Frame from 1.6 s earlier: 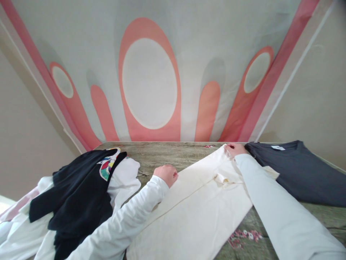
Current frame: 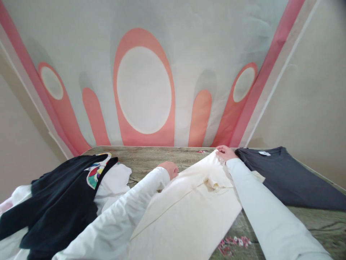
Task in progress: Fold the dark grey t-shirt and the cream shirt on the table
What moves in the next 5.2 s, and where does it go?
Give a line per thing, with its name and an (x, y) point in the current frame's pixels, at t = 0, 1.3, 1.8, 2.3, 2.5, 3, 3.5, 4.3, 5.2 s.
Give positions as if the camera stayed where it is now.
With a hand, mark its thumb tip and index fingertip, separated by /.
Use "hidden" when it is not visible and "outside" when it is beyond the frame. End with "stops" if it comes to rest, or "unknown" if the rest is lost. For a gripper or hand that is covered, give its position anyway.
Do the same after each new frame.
cream printed t-shirt: (184, 214) (188, 211) (189, 209) (188, 206) (188, 206) (188, 204) (189, 205) (182, 214) (182, 218)
left hand: (176, 175)/(177, 175) (183, 171)/(185, 168) unknown
right hand: (217, 153)/(217, 150) (215, 155)/(213, 148) (219, 150)/(214, 147) (199, 161)/(203, 154) (205, 157)/(209, 151) (210, 156)/(210, 152) (222, 154)/(222, 154) (219, 155)/(222, 157) (219, 156)/(222, 157)

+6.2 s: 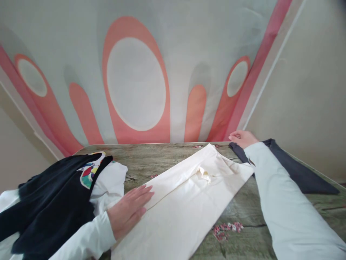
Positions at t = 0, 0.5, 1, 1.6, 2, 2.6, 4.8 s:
cream printed t-shirt: (181, 202) (183, 204) (198, 198) (197, 194) (197, 193) (198, 195) hidden
left hand: (142, 208)/(150, 196) (152, 226)/(156, 202) (184, 230)/(190, 217) (195, 180)/(196, 167) (194, 177)/(189, 161) (179, 166)/(178, 157) unknown
right hand: (227, 141)/(228, 142) (210, 184)/(212, 171) (205, 176)/(198, 162) (207, 158)/(204, 157) (200, 155)/(202, 155) (195, 155)/(192, 151) unknown

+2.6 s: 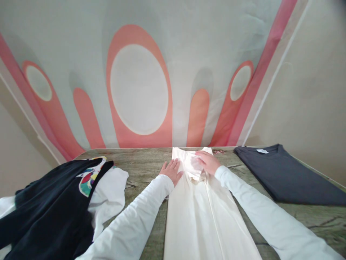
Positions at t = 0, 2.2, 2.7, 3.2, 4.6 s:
cream printed t-shirt: (202, 204) hidden (204, 207) (203, 178) (198, 177)

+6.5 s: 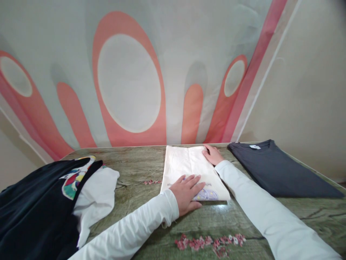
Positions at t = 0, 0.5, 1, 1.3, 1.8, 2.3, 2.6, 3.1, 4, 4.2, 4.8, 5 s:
cream printed t-shirt: (192, 172) (182, 170) (179, 170) (180, 170) (183, 169) (181, 170) (182, 171) (181, 171) (179, 170) (180, 168) (179, 165) (180, 165)
left hand: (202, 209)/(206, 185) (170, 183)/(181, 174) (170, 183)/(173, 172) (181, 198)/(183, 180) (160, 172)/(159, 162) (148, 163)/(149, 157) (149, 163)/(151, 158) (152, 164)/(153, 163) (185, 210)/(178, 204) (176, 205)/(176, 201) (157, 191)/(158, 183) (155, 191)/(158, 183)
right hand: (204, 151)/(204, 145) (206, 151)/(206, 152) (206, 154)/(208, 156) (208, 153)/(210, 157) (206, 154)/(204, 151) (202, 158)/(202, 156) (206, 155)/(205, 155) (212, 152)/(211, 151) (206, 156)/(210, 158) (207, 157)/(210, 159) (209, 162)/(212, 165) (211, 163)/(214, 166)

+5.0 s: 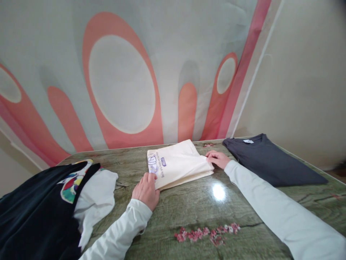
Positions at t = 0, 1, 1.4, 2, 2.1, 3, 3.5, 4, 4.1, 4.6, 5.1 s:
cream printed t-shirt: (177, 163) (178, 165) (176, 165) (175, 171) (175, 173) (167, 176) (159, 188) (162, 188) (162, 188) (170, 183) (177, 181)
left hand: (154, 190)/(156, 181) (149, 187)/(154, 185) (148, 184)/(150, 179) (137, 179)/(141, 172) (135, 178)/(140, 172) (133, 163)/(135, 154) (180, 230)/(181, 223) (175, 223)/(184, 216) (176, 220)/(182, 218) (183, 223)/(188, 221) (148, 206)/(151, 207)
right hand: (207, 159)/(210, 162) (212, 180)/(209, 179) (208, 183)/(208, 185) (201, 205)/(199, 206) (201, 201)/(198, 202) (204, 179)/(202, 180) (200, 169)/(198, 168) (191, 158)/(188, 156) (191, 157)/(188, 157) (192, 154)/(190, 154) (196, 154)/(196, 151)

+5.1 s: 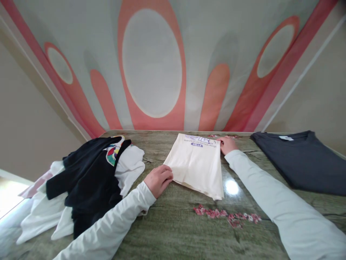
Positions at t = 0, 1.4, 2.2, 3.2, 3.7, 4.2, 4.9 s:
cream printed t-shirt: (196, 164) (194, 177) (195, 176) (193, 178) (204, 180) (202, 176) (211, 178)
left hand: (170, 179)/(172, 180) (168, 147)/(166, 144) (164, 147)/(165, 142) (177, 139)/(176, 135) (168, 144)/(165, 142) (154, 142)/(149, 141) (151, 141)/(148, 141)
right hand: (217, 142)/(217, 140) (210, 164)/(211, 163) (198, 144)/(197, 140) (196, 155)/(195, 156) (264, 207)/(242, 195) unknown

